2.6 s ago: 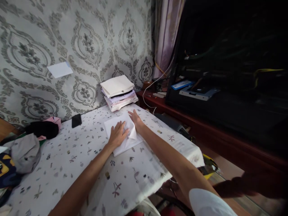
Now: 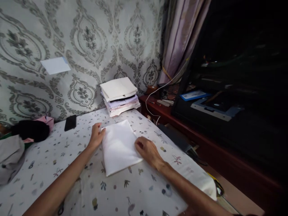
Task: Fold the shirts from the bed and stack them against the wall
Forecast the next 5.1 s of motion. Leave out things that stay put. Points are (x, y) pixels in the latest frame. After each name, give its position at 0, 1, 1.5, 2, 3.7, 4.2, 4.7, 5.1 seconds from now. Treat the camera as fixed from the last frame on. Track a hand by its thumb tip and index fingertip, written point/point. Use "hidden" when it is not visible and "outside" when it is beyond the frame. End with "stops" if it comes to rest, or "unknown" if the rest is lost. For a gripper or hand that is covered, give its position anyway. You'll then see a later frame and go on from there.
white folded shirt: (121, 146) (117, 150) (119, 112) (119, 88) (115, 90) stops
green polo shirt: (6, 136) (6, 136) (6, 136) (6, 136) (8, 143) outside outside (86, 167)
right hand: (136, 144)/(135, 146) (120, 131)/(118, 129) (133, 100)/(131, 100) (115, 84)/(116, 80) unknown

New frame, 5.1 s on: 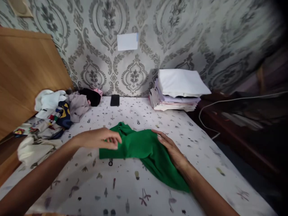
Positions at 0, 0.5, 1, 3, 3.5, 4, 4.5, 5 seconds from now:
green polo shirt: (142, 147) (139, 151) (136, 168) hidden (120, 164) (121, 167) (120, 163) (120, 162)
left hand: (117, 148)/(122, 146) (107, 129)/(105, 130) (103, 154)/(103, 154) unknown
right hand: (156, 134)/(151, 130) (161, 144)/(158, 134) (179, 212)/(164, 210) (161, 177)/(160, 177) (143, 142)/(145, 136) (147, 144)/(148, 145) stops

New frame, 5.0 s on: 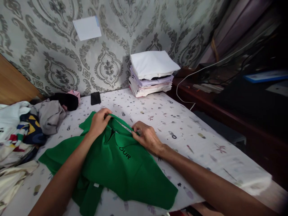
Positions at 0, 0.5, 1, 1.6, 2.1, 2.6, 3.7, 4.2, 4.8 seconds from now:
green polo shirt: (109, 161) (109, 160) (108, 159) (109, 159) (109, 156) (122, 133) (117, 148) (124, 151) (122, 145)
left hand: (111, 117)/(113, 116) (115, 116)/(117, 116) (110, 125)/(117, 123) (117, 126)/(115, 129) (89, 126)/(87, 127) (112, 106)/(113, 101) unknown
right hand: (134, 132)/(135, 134) (133, 132)/(130, 125) (132, 132)/(130, 124) (132, 129)/(131, 122) (117, 122)/(121, 123) (148, 104)/(147, 107) (175, 160)/(170, 156) (166, 133)/(161, 131) (127, 104)/(128, 101)

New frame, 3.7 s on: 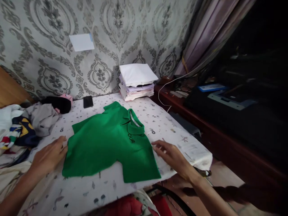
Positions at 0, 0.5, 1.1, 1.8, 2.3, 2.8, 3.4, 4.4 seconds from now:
green polo shirt: (108, 143) (114, 146) (113, 143) (114, 140) (113, 138) (113, 137) (112, 137) (106, 139)
right hand: (151, 147)/(149, 146) (147, 130)/(144, 128) (117, 107)/(119, 104) (122, 105)/(120, 103) (122, 102)/(120, 102) (118, 105)/(116, 102) (115, 113)/(114, 109) (139, 166)/(134, 163)

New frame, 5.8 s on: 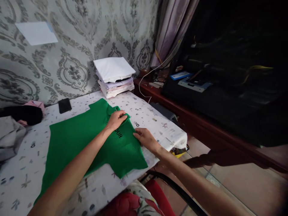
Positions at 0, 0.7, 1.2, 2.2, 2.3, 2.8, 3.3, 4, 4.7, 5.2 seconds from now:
green polo shirt: (90, 138) (88, 141) (93, 141) (87, 130) (86, 130) (88, 130) (93, 131) (85, 129) (94, 132) (91, 135)
left hand: (127, 116)/(126, 120) (130, 143)/(134, 135) (75, 186)/(84, 170) (54, 160)/(53, 152) (51, 157)/(50, 151) (100, 146)/(102, 142) (97, 121)/(97, 123) (108, 127)/(108, 119) (57, 124)/(57, 124) (52, 141)/(57, 142)
right hand: (132, 134)/(133, 137) (133, 166)/(135, 169) (144, 147)/(133, 139) (124, 127)/(121, 119) (126, 126)/(122, 120) (127, 126)/(125, 121) (126, 125)/(125, 120) (109, 116)/(104, 116) (101, 101)/(101, 100) (116, 122)/(109, 122)

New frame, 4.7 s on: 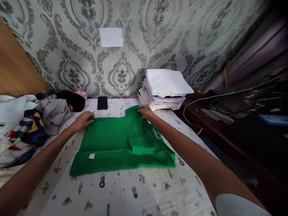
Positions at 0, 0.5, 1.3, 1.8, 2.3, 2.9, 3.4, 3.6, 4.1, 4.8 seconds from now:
green polo shirt: (122, 142) (121, 148) (123, 146) (124, 146) (124, 147) (129, 146) (136, 145) (137, 146) (136, 145) (138, 146)
left hand: (93, 120)/(93, 120) (86, 137)/(89, 138) (113, 140)/(109, 127) (92, 131)/(92, 124) (87, 129)/(89, 127) (94, 123)/(92, 120) (126, 125)/(124, 126) (120, 127)/(123, 125) (125, 124)/(124, 127) (126, 138)/(127, 131)
right hand: (138, 111)/(138, 110) (153, 145)/(145, 141) (131, 131)/(132, 124) (132, 131)/(133, 124) (74, 183)/(78, 172) (101, 157)/(99, 154) (127, 162)/(132, 158) (125, 157)/(130, 160) (125, 157)/(132, 159) (129, 165)/(123, 159)

